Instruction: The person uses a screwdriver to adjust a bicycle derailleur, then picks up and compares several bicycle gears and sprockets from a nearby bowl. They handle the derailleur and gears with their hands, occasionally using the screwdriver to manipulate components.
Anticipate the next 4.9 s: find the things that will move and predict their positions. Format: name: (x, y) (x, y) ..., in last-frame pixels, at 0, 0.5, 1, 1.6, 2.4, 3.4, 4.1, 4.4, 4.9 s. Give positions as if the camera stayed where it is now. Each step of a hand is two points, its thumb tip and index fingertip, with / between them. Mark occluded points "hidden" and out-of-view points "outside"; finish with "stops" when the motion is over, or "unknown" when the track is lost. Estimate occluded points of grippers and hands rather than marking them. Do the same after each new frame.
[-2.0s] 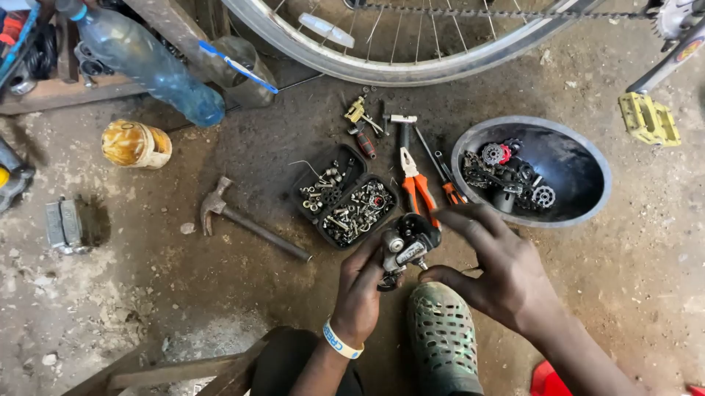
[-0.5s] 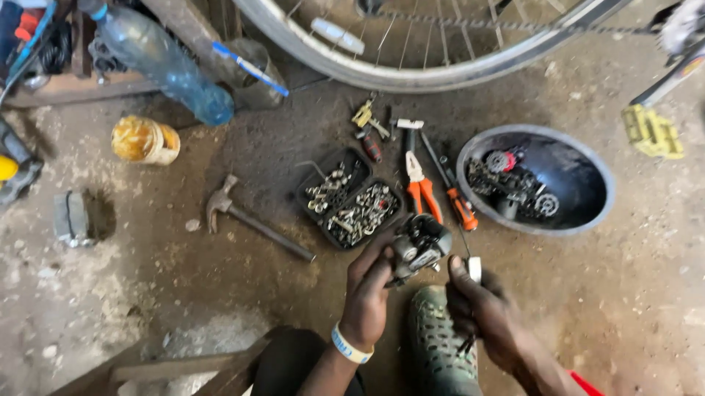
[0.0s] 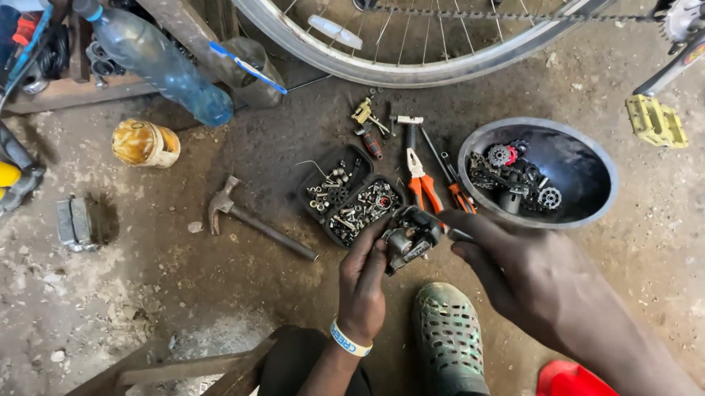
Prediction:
black and silver bicycle derailleur: (410, 238) (411, 236) (414, 240) (412, 234) (412, 238) (407, 259) (419, 257) (434, 265) (438, 269)
folding multi-tool screwdriver: (463, 235) (465, 248) (467, 259) (465, 275) (462, 269) (469, 287) (474, 291) (473, 288) hidden
left hand: (382, 242)/(392, 214) (383, 242)/(394, 214) (387, 244)/(401, 213) (381, 246)/(391, 213) (383, 248)/(393, 219) (388, 275)/(391, 238) (393, 268)/(396, 239) (423, 267)/(412, 244) (434, 275)/(411, 247)
right hand: (458, 254)/(441, 216) (467, 264)/(437, 234) (482, 278)/(437, 229) (450, 256)/(457, 259) (452, 266)/(455, 298) (458, 295)/(451, 263) (459, 298)/(458, 266) (464, 298)/(467, 269) (466, 299)/(470, 270)

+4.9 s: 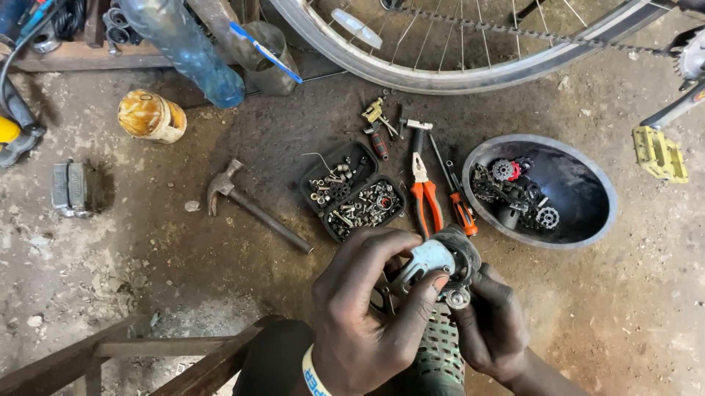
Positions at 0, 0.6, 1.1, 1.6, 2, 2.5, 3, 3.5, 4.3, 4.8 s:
black and silver bicycle derailleur: (438, 270) (437, 275) (426, 267) (406, 277) (405, 274) (399, 264) (403, 267) (406, 271) (401, 269) (400, 269)
folding multi-tool screwdriver: hidden hidden (476, 294) (462, 285) (474, 284) (484, 274) (465, 269) (481, 278) (478, 286) (475, 285)
left hand: (438, 271)/(418, 242) (430, 280)/(419, 264) (403, 277)/(391, 254) (376, 272)/(376, 246) (377, 269)/(377, 241) (373, 259)/(375, 236) (377, 265)/(376, 244) (382, 266)/(380, 250) (373, 261)/(375, 241) (372, 262)/(375, 242)
right hand: (460, 304)/(467, 276) (458, 303)/(451, 272) (464, 300)/(463, 273) (506, 294)/(472, 279) (463, 294)/(466, 295) (513, 263)/(452, 255) (464, 278)/(452, 258) (467, 285)/(472, 278) (459, 302)/(468, 288) (455, 322)/(474, 278)

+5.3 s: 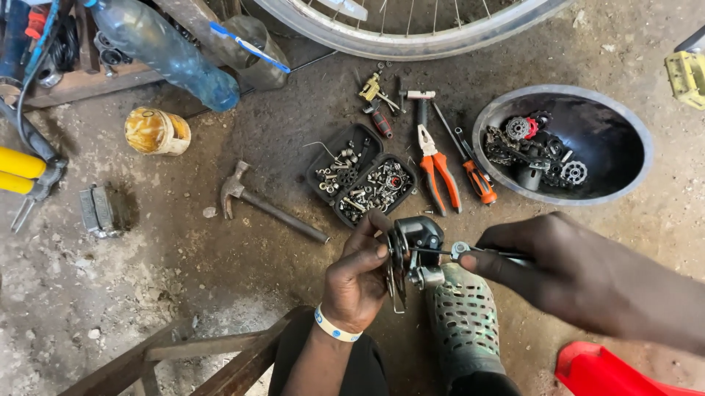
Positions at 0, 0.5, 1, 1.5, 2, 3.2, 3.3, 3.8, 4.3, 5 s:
black and silver bicycle derailleur: (413, 254) (416, 256) (411, 252) (422, 259) (428, 258) (415, 254) (419, 255) (420, 255) (424, 254) (431, 267)
folding multi-tool screwdriver: (488, 255) (493, 253) (489, 259) (496, 264) (489, 250) (476, 259) (494, 265) (474, 261) (496, 258) (491, 266)
left hand: (386, 250)/(387, 232) (388, 253)/(389, 233) (383, 246)/(388, 226) (395, 254)/(398, 234) (412, 246)/(410, 241) (388, 234)/(400, 220) (393, 237)/(403, 222) (399, 244)/(402, 224) (404, 240)/(410, 226) (420, 248)/(420, 241)
right hand: (463, 263)/(514, 292) (465, 261)/(479, 276) (473, 285)/(480, 254) (475, 253)/(525, 294) (485, 264)/(482, 261) (466, 274)/(482, 262) (470, 272)/(496, 288) (463, 261)/(487, 287) (483, 284)/(489, 257) (489, 269)/(492, 289)

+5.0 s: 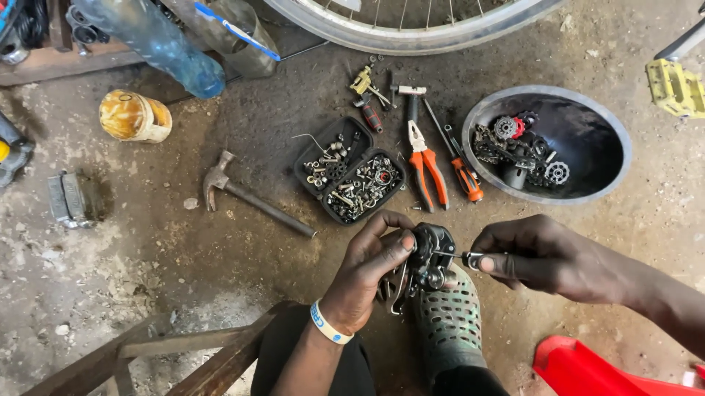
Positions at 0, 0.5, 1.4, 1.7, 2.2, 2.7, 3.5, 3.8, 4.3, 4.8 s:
black and silver bicycle derailleur: (423, 261) (403, 228) (426, 220) (411, 210) (401, 192) (420, 191) (451, 213) (447, 213) (439, 213) (430, 203)
folding multi-tool screwdriver: (480, 261) (501, 216) (478, 230) (475, 225) (470, 204) (485, 200) (523, 198) (519, 202) (502, 219) (496, 220)
left hand: (412, 242)/(412, 234) (394, 229)/(389, 206) (425, 237)/(404, 202) (413, 226)/(383, 194) (405, 209)/(359, 176) (397, 216)/(376, 176) (431, 241)/(418, 188) (432, 250)/(401, 204) (418, 231)/(391, 195) (400, 218)/(392, 184)
right hand: (479, 264)/(481, 284) (474, 231)/(489, 239) (445, 243)/(450, 247) (448, 226)/(456, 242) (442, 208)/(441, 220) (463, 192)/(453, 194) (503, 189)/(484, 193) (497, 187)/(483, 200) (480, 192)/(479, 210) (477, 200)/(469, 209)

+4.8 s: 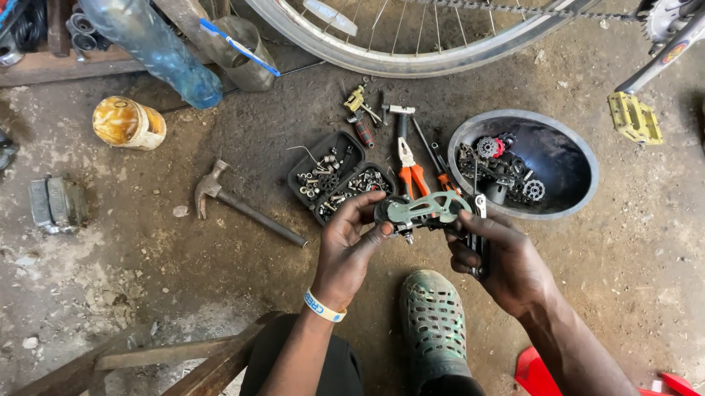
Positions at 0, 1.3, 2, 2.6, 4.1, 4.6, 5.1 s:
black and silver bicycle derailleur: (419, 212) (423, 212) (423, 212) (424, 210) (408, 224) (402, 220) (420, 210)
folding multi-tool screwdriver: (479, 229) (497, 220) (496, 219) (496, 221) (488, 221) (473, 219) (488, 216)
left hand: (392, 225)/(384, 194) (399, 233)/(384, 206) (406, 238)/(379, 195) (412, 239)/(382, 189) (377, 214)/(382, 202) (374, 213)/(377, 213) (377, 209)/(384, 211)
right hand: (462, 210)/(454, 219) (478, 208)/(469, 204) (479, 199)/(472, 209) (474, 200)/(467, 210) (464, 198)/(463, 214) (440, 213)/(444, 208) (460, 205)/(461, 203)

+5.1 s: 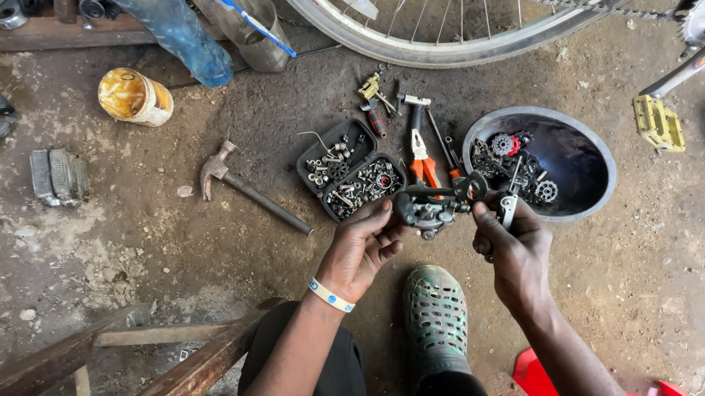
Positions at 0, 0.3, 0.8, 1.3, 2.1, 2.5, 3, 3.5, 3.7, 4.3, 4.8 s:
black and silver bicycle derailleur: (435, 206) (441, 206) (441, 205) (445, 210) (447, 212) (449, 210) (460, 212) (466, 214) (464, 214) (447, 216) (432, 212)
folding multi-tool screwdriver: (506, 216) (509, 216) (509, 216) (526, 212) (538, 216) (539, 216) (522, 212) (512, 208) (512, 208) (527, 225) (506, 228)
left hand: (392, 202)/(397, 204) (401, 208)/(402, 197) (402, 212)/(401, 197) (408, 222)/(408, 191) (407, 222)/(411, 188) (405, 222)/(410, 188) (439, 237)/(434, 194) (453, 246)/(447, 203) (447, 244)/(443, 201) (425, 215)/(419, 193) (414, 220)/(401, 191)
right hand: (477, 203)/(478, 201) (482, 203)/(481, 202) (482, 203)/(483, 205) (494, 204)/(498, 192) (497, 208)/(509, 195) (498, 205)/(510, 196) (485, 204)/(494, 194) (471, 217)/(482, 195) (473, 209)/(482, 193) (488, 213)/(495, 209) (488, 218)/(472, 205)

